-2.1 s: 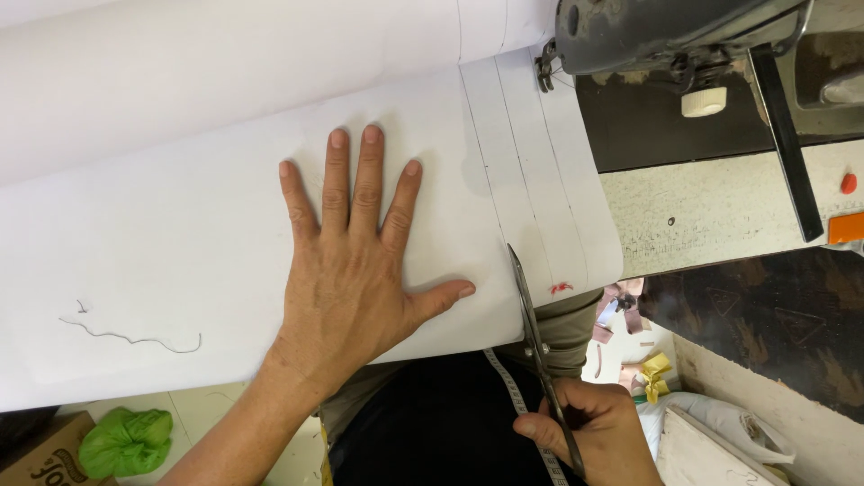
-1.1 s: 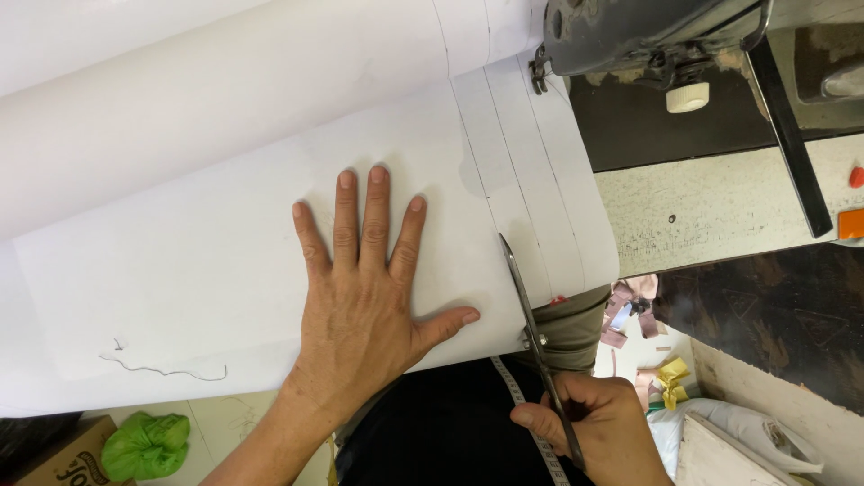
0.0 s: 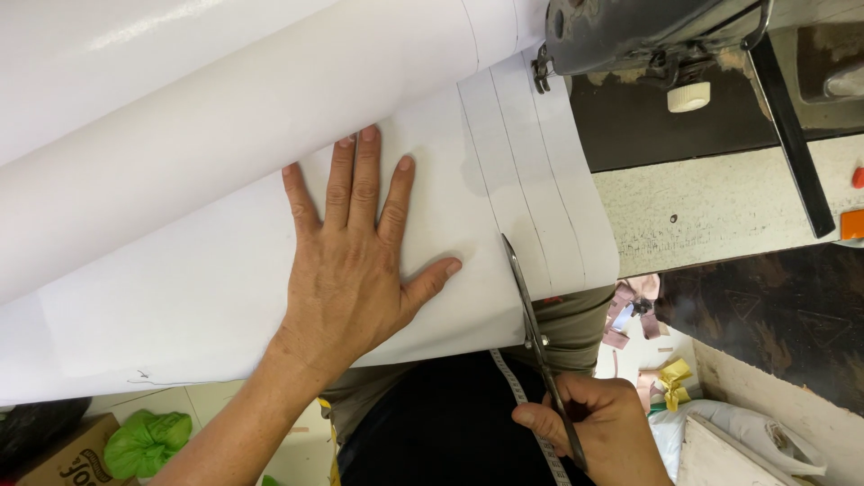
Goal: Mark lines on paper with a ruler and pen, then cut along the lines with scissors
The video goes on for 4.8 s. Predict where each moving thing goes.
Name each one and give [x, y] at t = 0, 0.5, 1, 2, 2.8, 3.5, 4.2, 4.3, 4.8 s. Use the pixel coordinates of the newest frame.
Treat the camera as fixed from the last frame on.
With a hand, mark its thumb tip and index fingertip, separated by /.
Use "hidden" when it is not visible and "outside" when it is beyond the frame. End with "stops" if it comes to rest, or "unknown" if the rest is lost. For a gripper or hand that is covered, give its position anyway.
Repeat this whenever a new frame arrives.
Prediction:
large white paper sheet: [270, 203] [271, 206] [269, 224] [271, 237] [257, 234] [275, 220] [269, 223] [267, 225] [260, 211]
left hand: [462, 260]/[408, 156] [447, 235]/[409, 127] [455, 259]/[395, 151] [462, 291]/[407, 187] [468, 262]/[402, 127] [471, 262]/[405, 126] [480, 288]/[414, 151] [480, 288]/[413, 152] [446, 314]/[462, 245]

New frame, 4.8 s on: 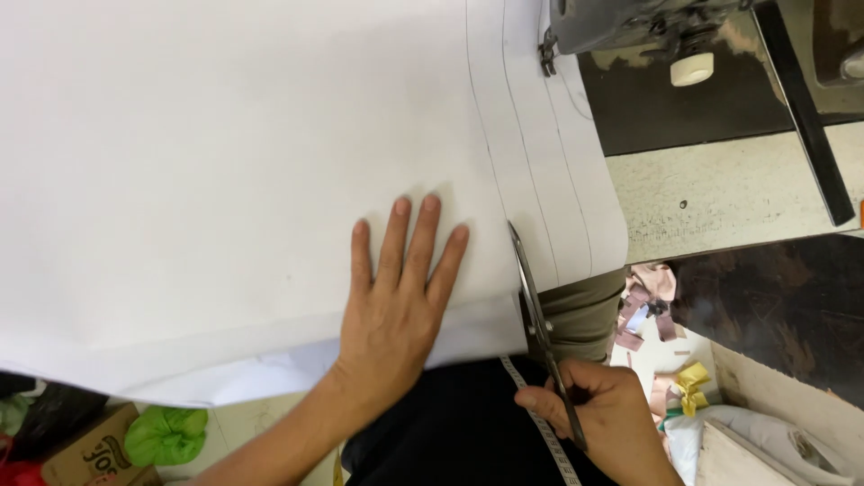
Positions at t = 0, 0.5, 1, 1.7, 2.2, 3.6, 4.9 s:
large white paper sheet: [270, 196] [292, 208] [286, 204] [287, 211] [279, 212] [287, 218] [284, 221]
left hand: [450, 298]/[464, 229] [483, 274]/[429, 136] [484, 276]/[425, 136] [490, 304]/[437, 166] [492, 308]/[438, 171] [489, 285]/[442, 146] [483, 250]/[433, 115]

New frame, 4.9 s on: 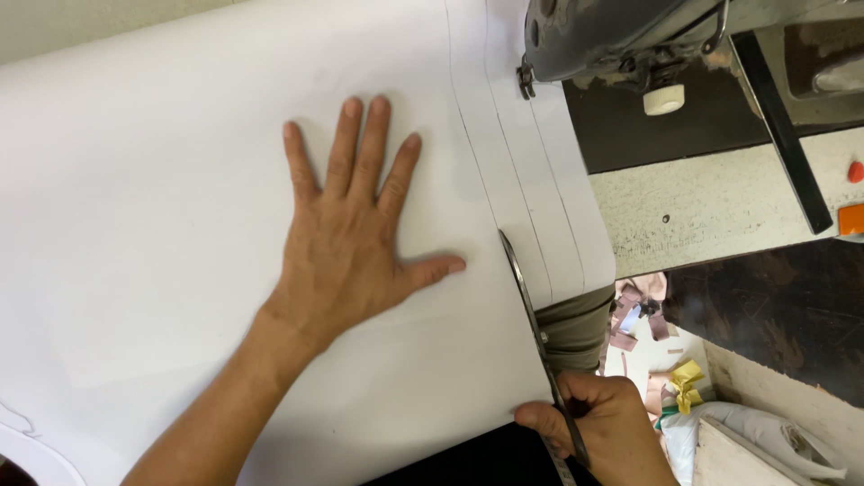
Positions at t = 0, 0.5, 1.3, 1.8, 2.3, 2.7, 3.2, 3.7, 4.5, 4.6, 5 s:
metal scissors: [539, 337] [539, 335] [535, 337] [536, 328] [535, 332] [538, 343] [538, 345] [530, 322] [525, 304] [524, 304] [519, 288]
large white paper sheet: [270, 250] [266, 261] [273, 260] [268, 266] [267, 266] [260, 285] [268, 279] [271, 271] [260, 273] stops
left hand: [473, 273]/[420, 139] [480, 312]/[432, 174] [486, 330]/[437, 190] [487, 338]/[440, 203] [475, 242]/[414, 118] [482, 322]/[427, 186] stops
right hand: [517, 411]/[565, 435] [519, 410]/[552, 423] [517, 410]/[568, 434] [518, 393]/[569, 421] [520, 398]/[564, 430] [516, 413]/[564, 434] [517, 413]/[576, 443] [508, 390]/[570, 411] [503, 370]/[563, 405] [503, 370]/[564, 403] [496, 354]/[553, 385]

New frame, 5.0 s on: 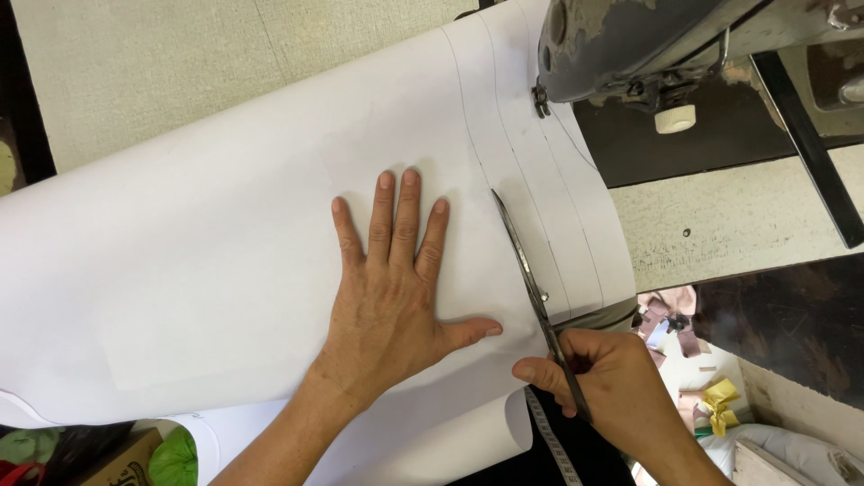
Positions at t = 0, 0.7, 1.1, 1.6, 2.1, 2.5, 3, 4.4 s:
metal scissors: [537, 300] [537, 366] [537, 345] [538, 350] [537, 348] [536, 350] [534, 343] [521, 324]
large white paper sheet: [283, 283] [243, 337] [272, 309] [283, 289] [284, 298] [284, 298] [284, 293] [269, 306]
left hand: [502, 330]/[446, 196] [458, 271]/[410, 156] [473, 298]/[411, 165] [472, 295]/[411, 159] [484, 331]/[421, 196] [487, 333]/[421, 197] [488, 346]/[427, 210] [466, 282]/[406, 201]
right hand: [514, 365]/[572, 398] [523, 424]/[572, 462] [517, 413]/[566, 435] [518, 419]/[578, 451] [514, 423]/[561, 441] [511, 422]/[578, 441] [511, 415]/[562, 438] [501, 389]/[547, 426]

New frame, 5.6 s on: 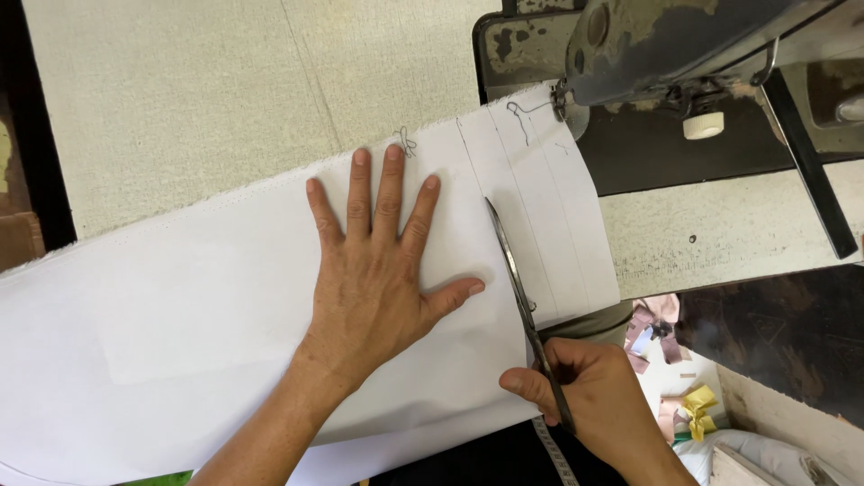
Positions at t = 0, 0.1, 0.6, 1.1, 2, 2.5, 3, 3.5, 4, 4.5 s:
metal scissors: [524, 308] [524, 305] [519, 287] [512, 268] [503, 242] [499, 212] [505, 110] [760, 254] hidden hidden
large white paper sheet: [283, 324] [279, 324] [275, 324] [272, 328] [261, 329] [255, 329] [252, 337] [243, 362] outside outside
white paper strip with lines: hidden hidden hidden hidden hidden [539, 174] [562, 108] [592, 282] stops
left hand: [485, 284]/[438, 172] [486, 284]/[437, 171] [487, 283]/[435, 169] [485, 284]/[432, 171] [484, 282]/[433, 170] [486, 285]/[434, 171] [438, 222]/[416, 152] [368, 232]/[286, 173] outside/[328, 480] outside
right hand: [502, 374]/[564, 409] [500, 371]/[562, 405] [501, 354]/[551, 388] [498, 333]/[552, 365] [486, 299]/[538, 336] [473, 257]/[514, 295] [467, 179]/[509, 210] [694, 297]/[737, 327] outside/[327, 481] outside

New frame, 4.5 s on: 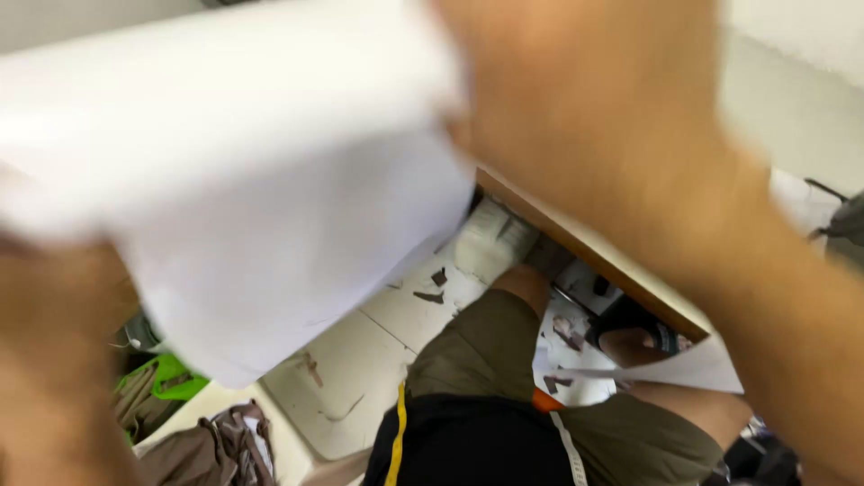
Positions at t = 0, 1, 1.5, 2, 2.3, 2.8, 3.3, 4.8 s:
large white paper sheet: [257, 175] [382, 278] [388, 282] [375, 290] [363, 283] [326, 297] [292, 358] [278, 390]
left hand: [130, 248]/[128, 221] [367, 349]/[372, 345] [353, 342]/[352, 333] [383, 357]/[350, 346] [340, 344]/[341, 334] [344, 339]/[336, 329] [347, 384]/[345, 372] [348, 360]/[349, 354]
right hand: [461, 201]/[471, 153] [445, 283]/[429, 276] [436, 295]/[433, 295] [433, 307]/[434, 299] [414, 303]/[422, 303] [414, 282]/[410, 263] [425, 308]/[409, 290] [393, 343]/[393, 296]

